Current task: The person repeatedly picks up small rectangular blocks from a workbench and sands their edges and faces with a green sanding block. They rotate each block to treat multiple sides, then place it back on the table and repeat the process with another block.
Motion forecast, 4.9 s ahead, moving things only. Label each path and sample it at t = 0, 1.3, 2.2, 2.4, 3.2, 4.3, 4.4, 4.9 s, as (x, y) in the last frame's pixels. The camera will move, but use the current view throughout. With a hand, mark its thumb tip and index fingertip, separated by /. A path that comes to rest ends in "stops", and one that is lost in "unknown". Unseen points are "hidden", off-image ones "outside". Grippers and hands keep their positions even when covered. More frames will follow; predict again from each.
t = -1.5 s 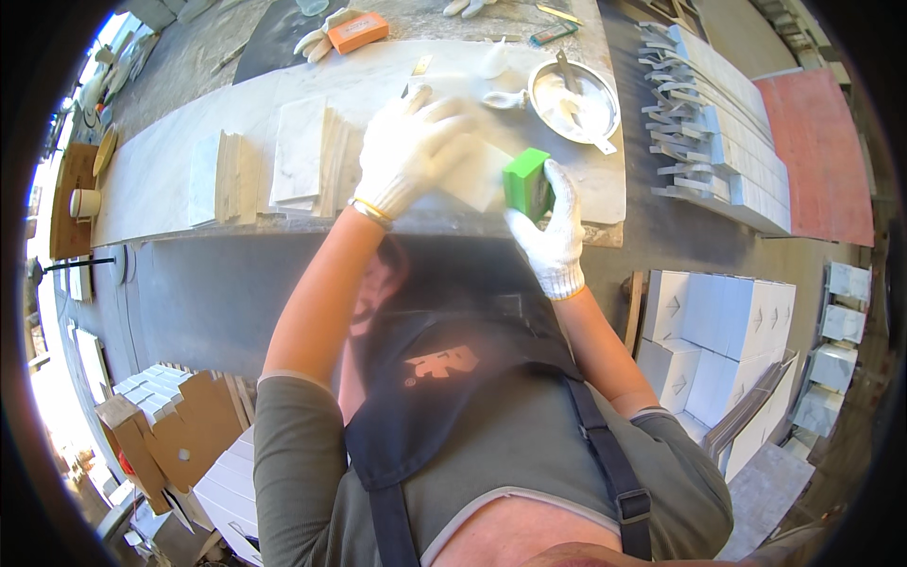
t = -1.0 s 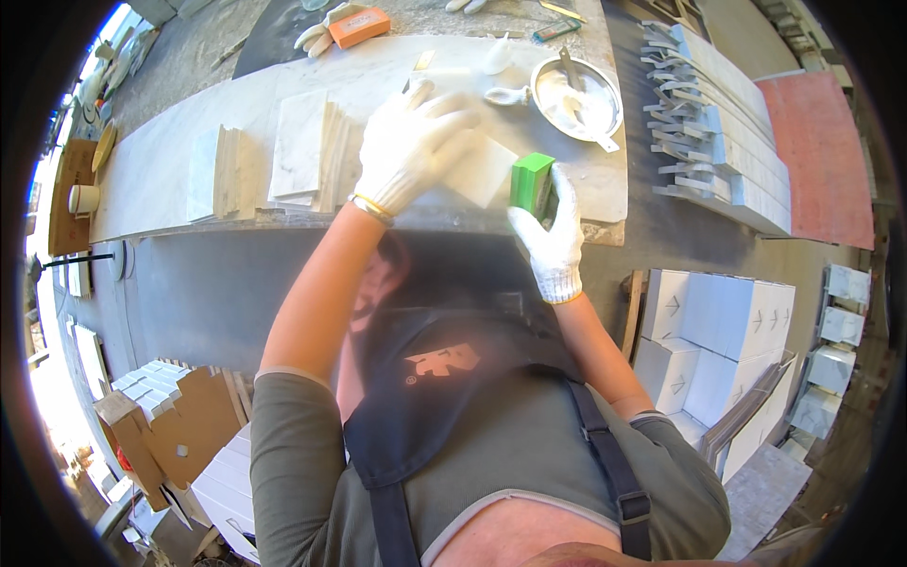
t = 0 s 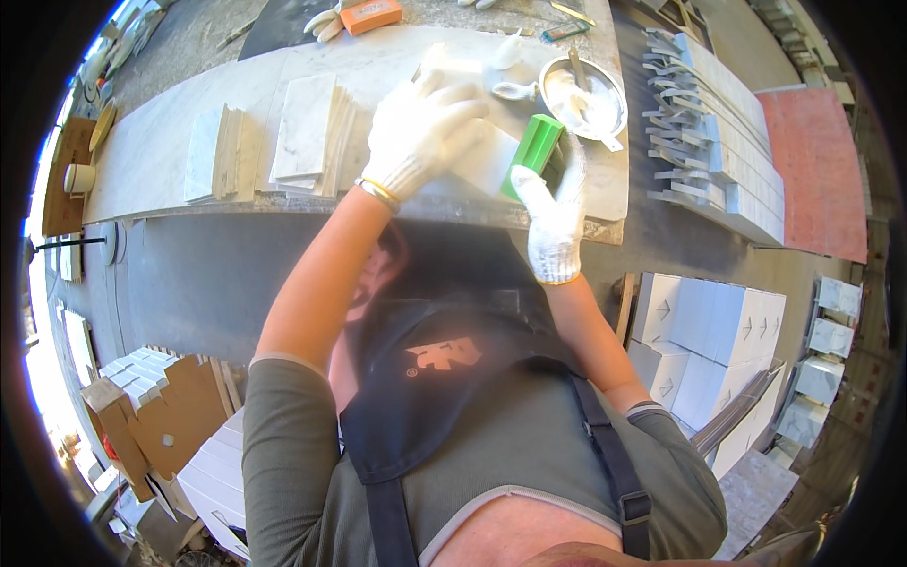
green sanding block: (533, 155) (532, 164) (534, 180) (516, 157) (518, 155) (533, 173) (526, 165) (524, 159)
left hand: (478, 131)/(479, 111) (476, 127)/(474, 108) (472, 124)/(468, 89) (475, 121)/(471, 85) (478, 120)/(478, 86) stops
right hand: (519, 178)/(560, 137) (515, 175)/(556, 148) (551, 188)/(540, 148) (517, 169)/(518, 133) (516, 171)/(528, 131) (540, 184)/(541, 142) (530, 181)/(534, 143) (521, 177)/(533, 137)

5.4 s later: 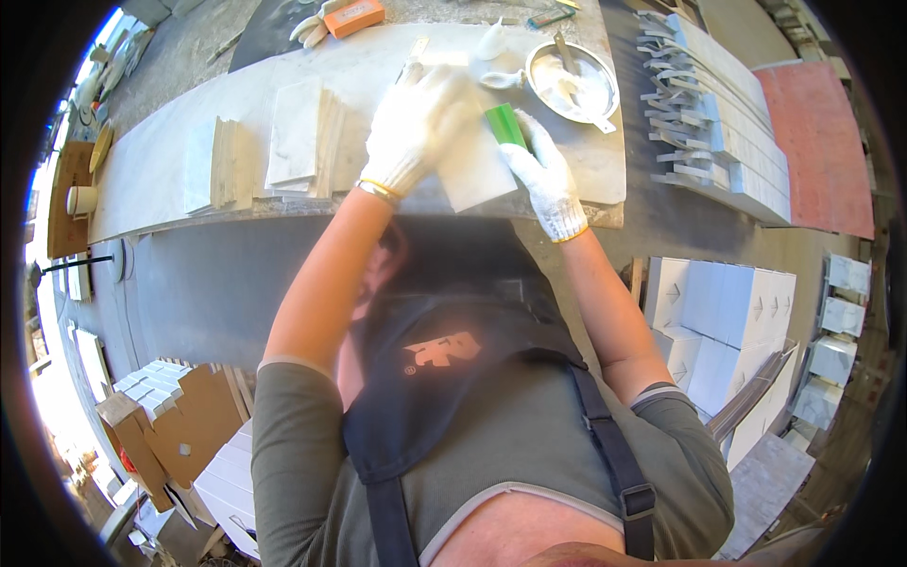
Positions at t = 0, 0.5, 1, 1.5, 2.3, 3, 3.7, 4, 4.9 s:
green sanding block: (506, 132) (504, 104) stops
white rectangular marble tile: (469, 155) (470, 154) (469, 153) (471, 151) (444, 198) (295, 128) stops
white rectangular marble tile: hidden hidden hidden hidden (440, 108) (440, 108) (440, 108) (440, 108) (446, 141)
left hand: (464, 110)/(464, 77) (464, 109)/(464, 78) (463, 109)/(461, 79) (464, 109)/(460, 77) (443, 224)/(449, 193) (284, 123)/(283, 108) (433, 118)/(415, 78) (488, 94)/(472, 50) (474, 131)/(441, 77)
right hand: (503, 148)/(515, 112) (515, 165)/(488, 145) (482, 219)/(512, 142) (540, 167)/(528, 162) (481, 248)/(472, 236) (542, 185)/(538, 193) (545, 177)/(542, 184) (538, 177)/(533, 180) (530, 170)/(524, 174)

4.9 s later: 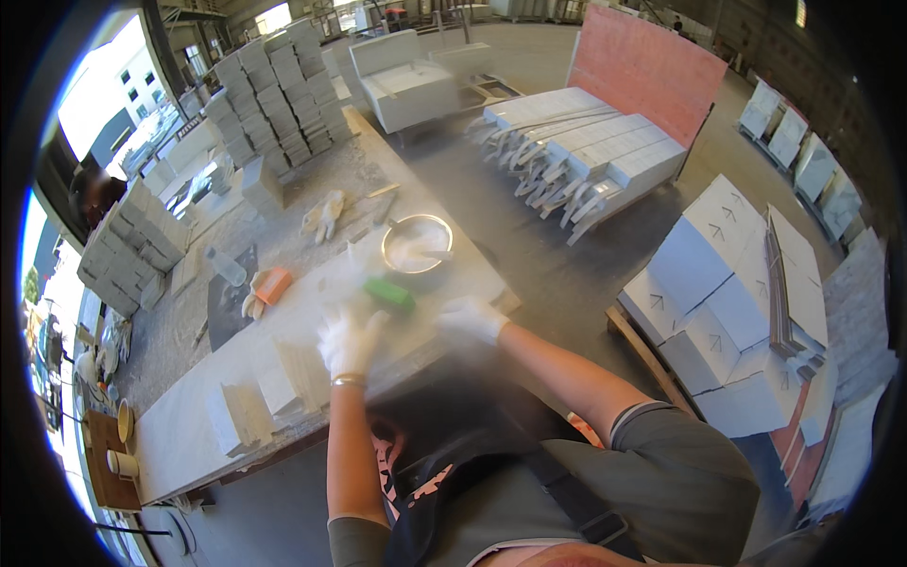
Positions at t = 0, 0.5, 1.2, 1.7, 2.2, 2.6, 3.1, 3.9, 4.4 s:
white rectangular marble tile: (366, 337) (358, 338) (387, 366) (410, 395) (394, 399) (404, 397) (397, 393) (402, 395) (427, 401)
left hand: (381, 321)/(342, 300) (367, 331)/(317, 287) (422, 396)/(344, 356) (416, 393)/(404, 382) (388, 397)/(383, 384) (391, 400)/(392, 383) (373, 396)/(376, 382) (378, 398)/(383, 383) (410, 399)/(416, 388)
right hand: (437, 320)/(438, 326) (435, 324)/(436, 328) (402, 360)/(385, 351) (399, 338)/(395, 314) (430, 329)/(421, 324) (430, 391)/(422, 388) (422, 380)/(415, 383) (437, 371)/(428, 381) (451, 399)/(442, 389)

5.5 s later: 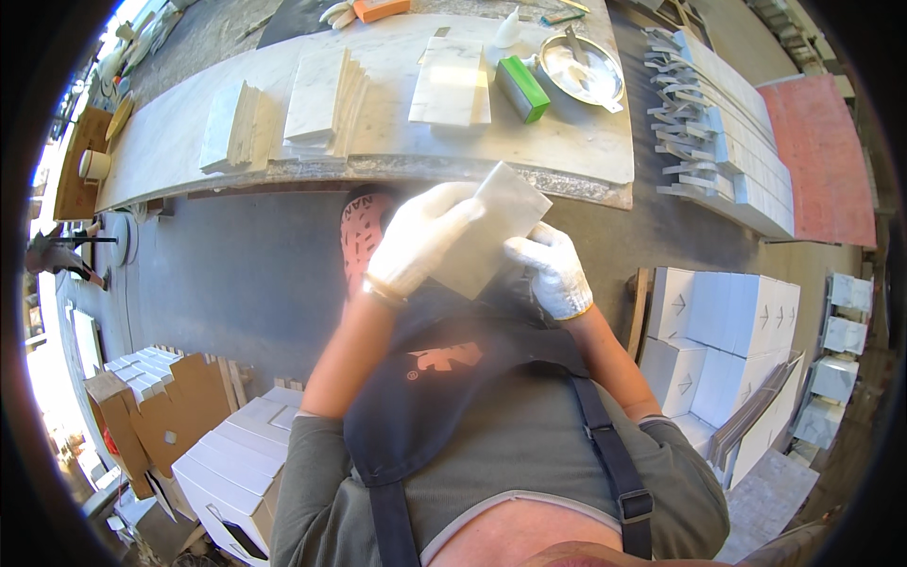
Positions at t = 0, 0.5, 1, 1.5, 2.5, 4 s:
white rectangular marble tile: (488, 230) (502, 214) (506, 205) (486, 222) (465, 225) (338, 91)
left hand: (478, 209)/(480, 198) (420, 218)/(430, 207) (427, 223)/(453, 214) (435, 227)/(450, 216) (404, 218)/(409, 205) (373, 84)/(348, 60)
right hand: (510, 239)/(500, 226) (523, 226)/(514, 218) (526, 215)/(518, 215) (490, 254)/(493, 229) (486, 256)/(477, 257) (517, 226)/(506, 216)

